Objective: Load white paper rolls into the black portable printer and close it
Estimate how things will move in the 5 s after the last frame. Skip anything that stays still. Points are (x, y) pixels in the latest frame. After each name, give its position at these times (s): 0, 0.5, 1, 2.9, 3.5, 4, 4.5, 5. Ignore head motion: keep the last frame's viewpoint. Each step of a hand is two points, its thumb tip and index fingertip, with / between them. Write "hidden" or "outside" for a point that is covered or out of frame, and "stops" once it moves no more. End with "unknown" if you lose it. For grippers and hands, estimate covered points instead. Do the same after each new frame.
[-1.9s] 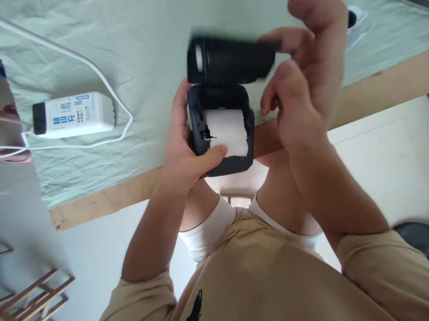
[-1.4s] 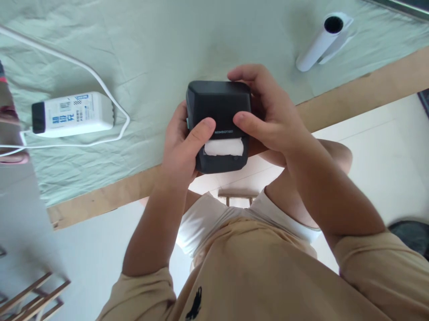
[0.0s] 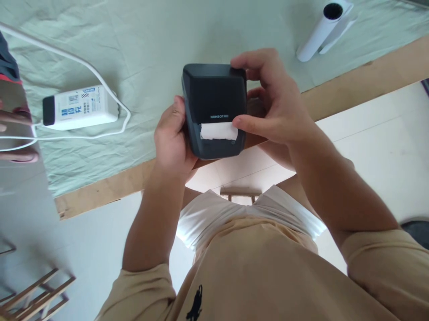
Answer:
thick white paper roll with small core: (219, 131) (218, 107) (221, 109) (282, 62) stops
thin white paper roll with wide black core: (320, 32) (320, 32) (320, 32) hidden (220, 101) (220, 110) (227, 128) (218, 130)
left hand: (162, 82)/(199, 104) (170, 83)/(197, 108) (178, 78)/(207, 110) (195, 94)/(208, 109) (199, 91)/(204, 112) (221, 115)/(196, 80) (218, 122)/(198, 82) (208, 95)/(209, 95)
right hand: (219, 123)/(225, 69) (251, 35)/(245, 29) (227, 115)/(216, 100) unknown

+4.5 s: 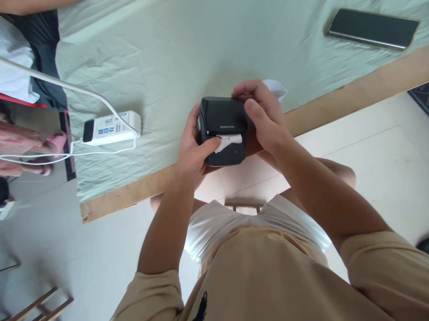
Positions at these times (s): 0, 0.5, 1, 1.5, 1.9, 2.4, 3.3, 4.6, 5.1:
thin white paper roll with wide black core: (229, 140) (221, 142) (223, 142) (223, 144) (223, 143) (222, 143) (221, 123) (321, 63) (309, 73)
left hand: (222, 136)/(206, 107) (214, 117)/(214, 116) (213, 114)/(214, 113) (196, 113)/(210, 118) (195, 115)/(208, 118) (197, 117)/(211, 118) (199, 116)/(209, 116) (187, 112)/(206, 119) (189, 113)/(207, 117)
right hand: (243, 103)/(228, 93) (219, 129)/(215, 100) (219, 128)/(216, 101) (221, 129)/(217, 103) (221, 129)/(217, 102) (221, 129)/(217, 101) (226, 88)/(234, 90) (306, 75)/(320, 61) (302, 90)/(313, 64)

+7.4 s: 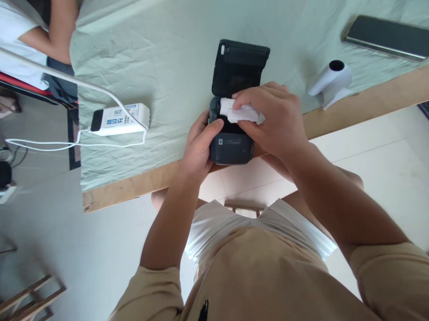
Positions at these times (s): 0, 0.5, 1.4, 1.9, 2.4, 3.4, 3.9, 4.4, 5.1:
thick white paper roll with small core: (239, 110) (231, 123) (235, 142) (234, 136) (234, 136) (297, 87) (272, 87) stops
thin white paper roll with wide black core: (328, 78) (328, 78) (328, 78) (328, 78) (328, 78) (328, 78) (328, 78) (302, 89) (237, 110)
left hand: (223, 115)/(226, 115) (222, 114)/(224, 115) (229, 115)/(223, 114) (206, 103)/(223, 105) (201, 113)/(215, 114) (198, 101)/(220, 110) (198, 105)/(217, 111) (197, 101)/(217, 112) (220, 110)/(223, 117)
right hand: (244, 115)/(231, 115) (234, 129)/(229, 136) (235, 125)/(233, 95) (240, 121)/(240, 94) (240, 122)/(246, 98) (272, 98)/(280, 91) (311, 81)/(325, 39) (290, 103)/(296, 71) (241, 115)/(235, 109)

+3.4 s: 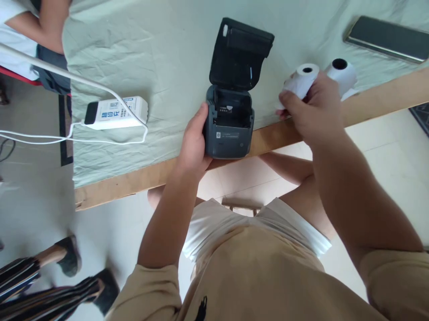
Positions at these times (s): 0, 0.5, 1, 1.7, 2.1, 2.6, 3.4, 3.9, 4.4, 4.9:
thick white paper roll with small core: (300, 84) (274, 83) stops
thin white paper roll with wide black core: (339, 74) (339, 74) (307, 85) (241, 102) (235, 108) (231, 117) (233, 119) (234, 131) (231, 133) (231, 134)
left hand: (198, 95)/(221, 106) (199, 100)/(218, 107) (197, 95)/(218, 107) (221, 105)/(224, 112) (219, 106)/(223, 115) (213, 101)/(219, 104) (231, 130)/(218, 103) (231, 129)/(217, 101) (220, 107)/(226, 109) (215, 99)/(227, 109)
right hand: (274, 96)/(281, 88) (313, 79)/(329, 37) (291, 101)/(298, 69) (243, 112)/(237, 104) (238, 111)/(235, 117) (236, 127)/(234, 133) (259, 98)/(268, 59) (266, 105)/(267, 74) (238, 117)/(237, 85) (241, 123)/(238, 88)

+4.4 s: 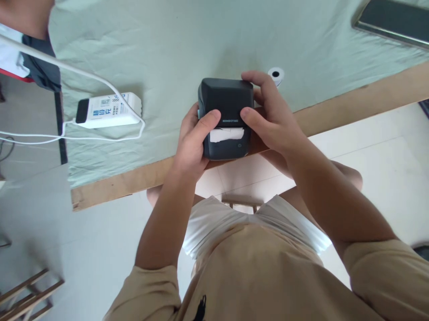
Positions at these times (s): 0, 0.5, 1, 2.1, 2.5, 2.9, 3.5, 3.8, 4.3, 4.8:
left hand: (216, 104)/(222, 106) (210, 95)/(224, 106) (208, 95)/(224, 104) (213, 101)/(224, 105) (211, 99)/(223, 105) (204, 92)/(224, 105) (194, 89)/(221, 100) (187, 92)/(213, 106) (187, 90)/(213, 109) (189, 90)/(213, 108)
right hand: (236, 114)/(235, 79) (239, 120)/(236, 82) (237, 121)/(236, 82) (238, 119)/(235, 83) (236, 118)/(235, 83) (239, 119)/(233, 83) (237, 116)/(234, 83) (237, 116)/(234, 83) (239, 117)/(234, 83) (234, 128)/(235, 80)

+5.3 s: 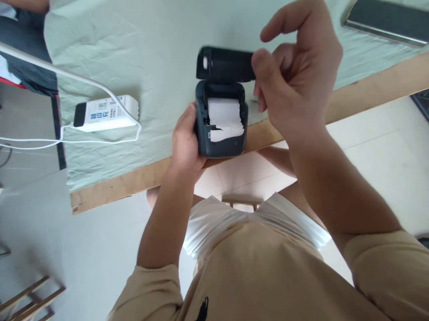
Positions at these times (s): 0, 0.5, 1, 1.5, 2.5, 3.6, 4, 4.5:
thick white paper roll with small core: (268, 75) (268, 75) (268, 75) (260, 84) (274, 71) (228, 117) (226, 129) (226, 129)
thin white paper roll with wide black core: (224, 114) (227, 110) (313, 58) (301, 61) stops
left hand: (186, 95)/(209, 106) (196, 93)/(213, 113) (201, 100)/(212, 103) (203, 101)/(214, 110) (197, 93)/(219, 107) (228, 123)/(215, 97) (207, 98)/(221, 103) (207, 100)/(220, 105)
right hand: (249, 50)/(255, 52) (236, 118)/(223, 105) (284, 76)/(297, 60) (249, 106)/(257, 61) (263, 92)/(271, 68) (259, 88)/(264, 37) (232, 106)/(228, 84) (233, 103)/(225, 82)

